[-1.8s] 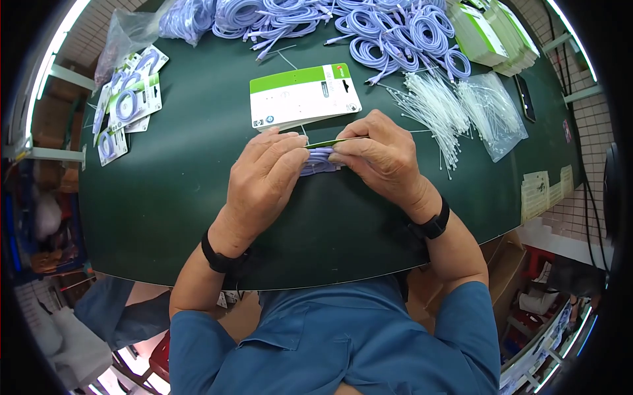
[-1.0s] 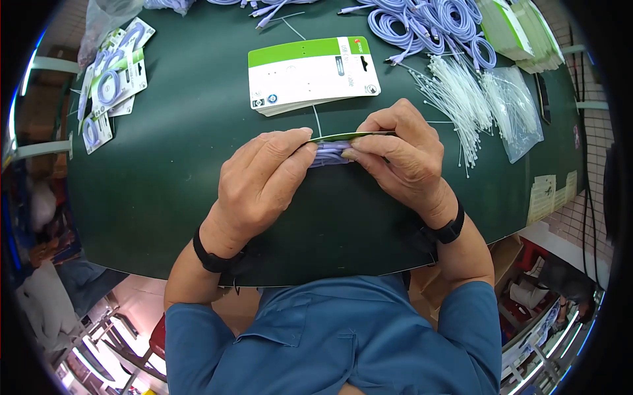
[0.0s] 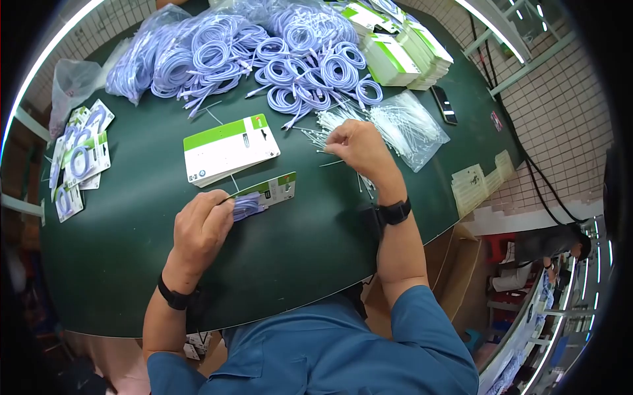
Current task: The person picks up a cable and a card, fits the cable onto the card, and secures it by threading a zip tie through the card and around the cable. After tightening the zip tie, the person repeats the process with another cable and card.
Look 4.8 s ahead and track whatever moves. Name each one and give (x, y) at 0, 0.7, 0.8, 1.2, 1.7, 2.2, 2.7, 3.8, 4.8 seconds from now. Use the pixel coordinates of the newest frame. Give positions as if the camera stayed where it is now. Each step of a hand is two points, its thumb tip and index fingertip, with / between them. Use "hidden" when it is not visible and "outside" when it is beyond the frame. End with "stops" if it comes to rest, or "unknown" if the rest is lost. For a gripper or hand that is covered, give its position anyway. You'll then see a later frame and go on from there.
green and white packaging card: (259, 192) (279, 191) (279, 191) (281, 192) (288, 201) (293, 208) stops
coiled lavender USB cable: (244, 206) (265, 204) (265, 204) (266, 203) (276, 212) (279, 216) stops
white zip tie: hidden hidden hidden hidden (338, 132) (290, 146) (285, 152) (274, 175) (272, 195)
left hand: (228, 210)/(228, 204) (248, 204)/(250, 199) (247, 204)/(249, 200) (248, 204)/(249, 200) (257, 214)/(259, 208) (261, 220)/(262, 215) stops
right hand: (329, 151)/(329, 144) (334, 154)/(335, 146) (335, 151)/(336, 142) (338, 151)/(342, 148) (337, 133)/(338, 131) (291, 155)/(294, 161) (288, 157)/(292, 163) (269, 180)/(274, 181) (268, 190)/(266, 192)

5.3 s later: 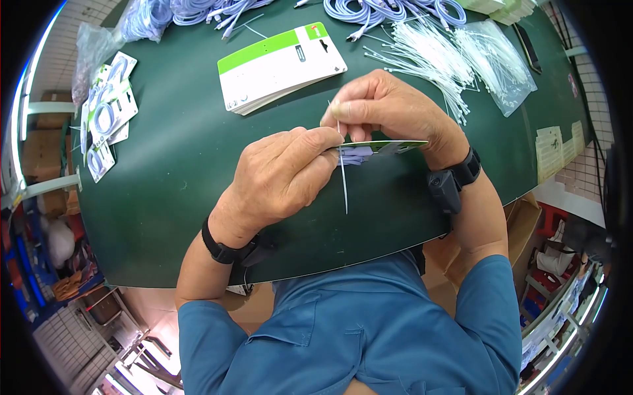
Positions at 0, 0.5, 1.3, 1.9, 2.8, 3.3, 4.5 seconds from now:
green and white packaging card: (364, 146) (357, 154) (323, 156) (321, 160) (337, 170) (336, 171) (322, 163)
coiled lavender USB cable: (350, 156) (341, 163) (319, 157) (317, 162) (332, 171) (332, 172) (317, 164)
white zip tie: (342, 163) (336, 143) (311, 111) (313, 111) (319, 121) (318, 114) (319, 137)
left hand: (325, 155)/(319, 158) (316, 155)/(316, 149) (304, 144)/(303, 132) (304, 145)/(305, 135) (315, 154)/(318, 144) (315, 156)/(320, 145) (304, 145)/(313, 133)
right hand: (334, 117)/(324, 124) (341, 116)/(331, 112) (333, 136)/(305, 113) (317, 134)/(308, 113) (312, 108)/(318, 105) (312, 105)/(319, 101) (336, 163)/(319, 157)

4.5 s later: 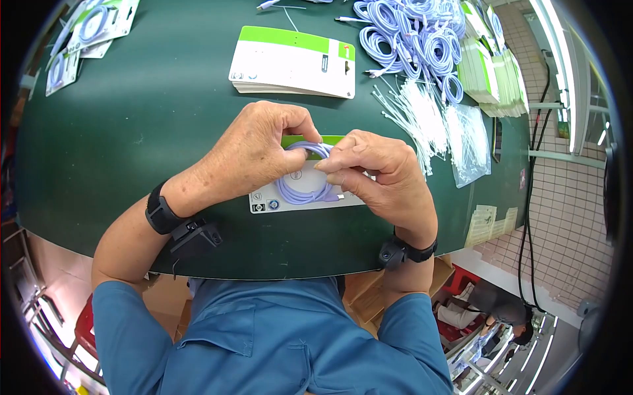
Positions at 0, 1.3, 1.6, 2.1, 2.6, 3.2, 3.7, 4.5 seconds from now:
green and white packaging card: (311, 175) hidden (310, 163) (311, 164) (311, 168) (326, 164) (339, 171) (332, 187)
coiled lavender USB cable: (305, 174) hidden (307, 163) (307, 164) (305, 167) (308, 164) (315, 175) (313, 186)
white zip tie: (325, 151) (328, 144) (329, 145) (331, 143) (322, 142) (321, 141) (319, 150) (321, 168)
right hand: (329, 181)/(319, 170) (324, 157)/(349, 168) (323, 157)/(344, 168) (325, 153)/(347, 161) (321, 157)/(325, 163) (409, 113)/(418, 115) (341, 175)/(329, 136) (342, 142)/(351, 140)

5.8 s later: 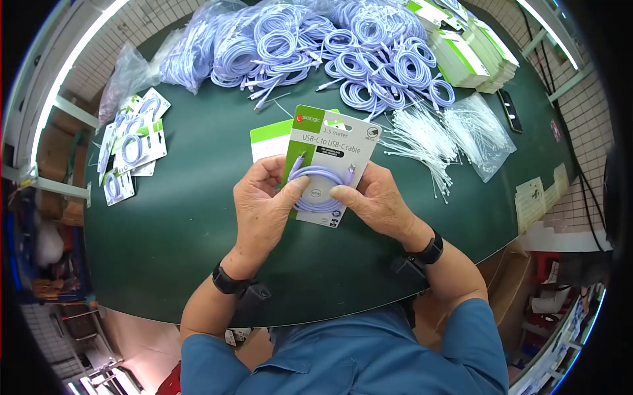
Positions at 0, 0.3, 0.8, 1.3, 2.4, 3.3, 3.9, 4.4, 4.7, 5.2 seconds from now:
green and white packaging card: (326, 166) (327, 170) (320, 176) (336, 167) (348, 168) (365, 143) (308, 187) (327, 196) (328, 196) (330, 201)
coiled lavender USB cable: (316, 189) (322, 189) (318, 194) (336, 184) (343, 180) (355, 155) (315, 188) (327, 198) (330, 197) (332, 201)
left hand: (301, 180)/(294, 157) (307, 179)/(302, 156) (313, 180)/(315, 163) (320, 208)/(336, 187) (357, 206)/(353, 195) (320, 173)/(301, 146) (306, 184)/(285, 134) (322, 189)/(306, 154) (323, 187)/(309, 164) (322, 189)/(313, 168)
right hand: (334, 187)/(324, 170) (336, 182)/(324, 168) (328, 184)/(320, 168) (349, 165)/(337, 152) (355, 157)/(355, 161) (375, 149)/(373, 130) (401, 136)/(417, 101) (337, 188)/(336, 164) (335, 185)/(336, 168) (336, 185)/(335, 170)

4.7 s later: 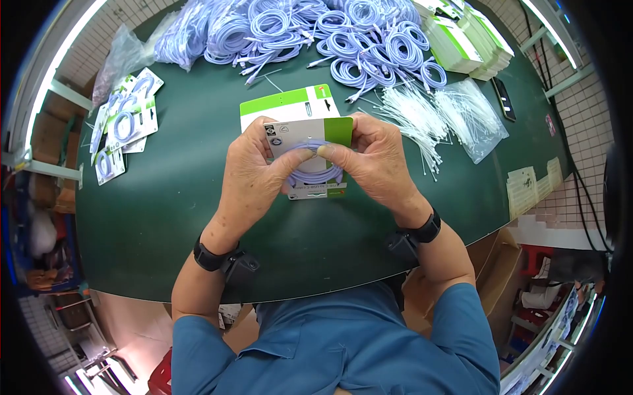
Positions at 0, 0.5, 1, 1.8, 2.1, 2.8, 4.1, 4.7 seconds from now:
green and white packaging card: (313, 161) (315, 166) (294, 137) (301, 143) (294, 144) (292, 122) (283, 118) (293, 127)
coiled lavender USB cable: (315, 162) (317, 166) (300, 144) (306, 152) (309, 151) hidden hidden hidden
white zip tie: hidden hidden hidden hidden (383, 111) (362, 123) (364, 170) (360, 159)
left hand: (307, 152)/(295, 130) (306, 154)/(299, 134) (284, 140)/(278, 124) (282, 138)/(295, 136) (277, 153)/(290, 131) (299, 147)/(284, 133) (301, 153)/(283, 145) (306, 161)/(293, 155)
right hand: (320, 150)/(321, 134) (321, 151)/(321, 136) (394, 130)/(397, 125) (388, 124)/(390, 121) (383, 112)/(385, 109) (364, 123)/(362, 115) (356, 176)/(366, 163) (356, 160)/(358, 149)

